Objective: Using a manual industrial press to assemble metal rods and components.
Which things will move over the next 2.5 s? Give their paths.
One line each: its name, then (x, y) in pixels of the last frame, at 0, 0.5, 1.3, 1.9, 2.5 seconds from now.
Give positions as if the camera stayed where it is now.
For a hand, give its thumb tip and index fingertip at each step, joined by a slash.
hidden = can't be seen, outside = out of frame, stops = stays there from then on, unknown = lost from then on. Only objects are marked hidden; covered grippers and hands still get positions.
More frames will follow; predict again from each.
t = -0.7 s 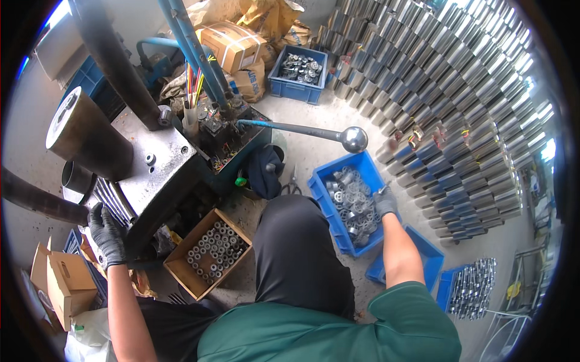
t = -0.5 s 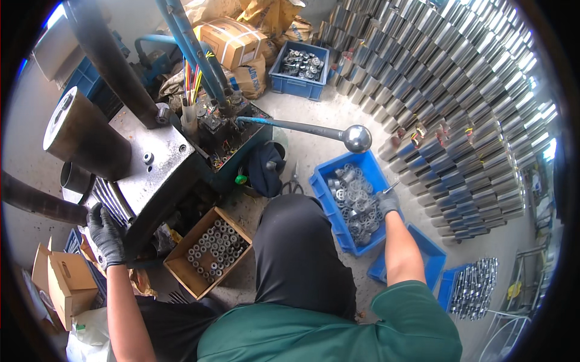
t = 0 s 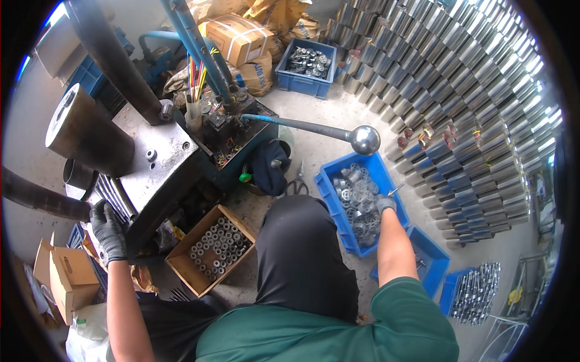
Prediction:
short metal rod: (395, 191) (382, 203) (362, 188) (403, 194) (440, 170)
bunch of perforated metal discs: hidden (357, 209) (351, 203) (379, 200) (346, 226)
left hand: (104, 205)/(104, 201) (108, 202)/(107, 198) (110, 204)/(108, 200) (114, 201)/(111, 196) (83, 211)/(82, 204)
right hand: (379, 194)/(377, 202) (373, 207)/(375, 206) (356, 197)/(359, 194) (386, 195)/(389, 193) (358, 187)/(359, 176)

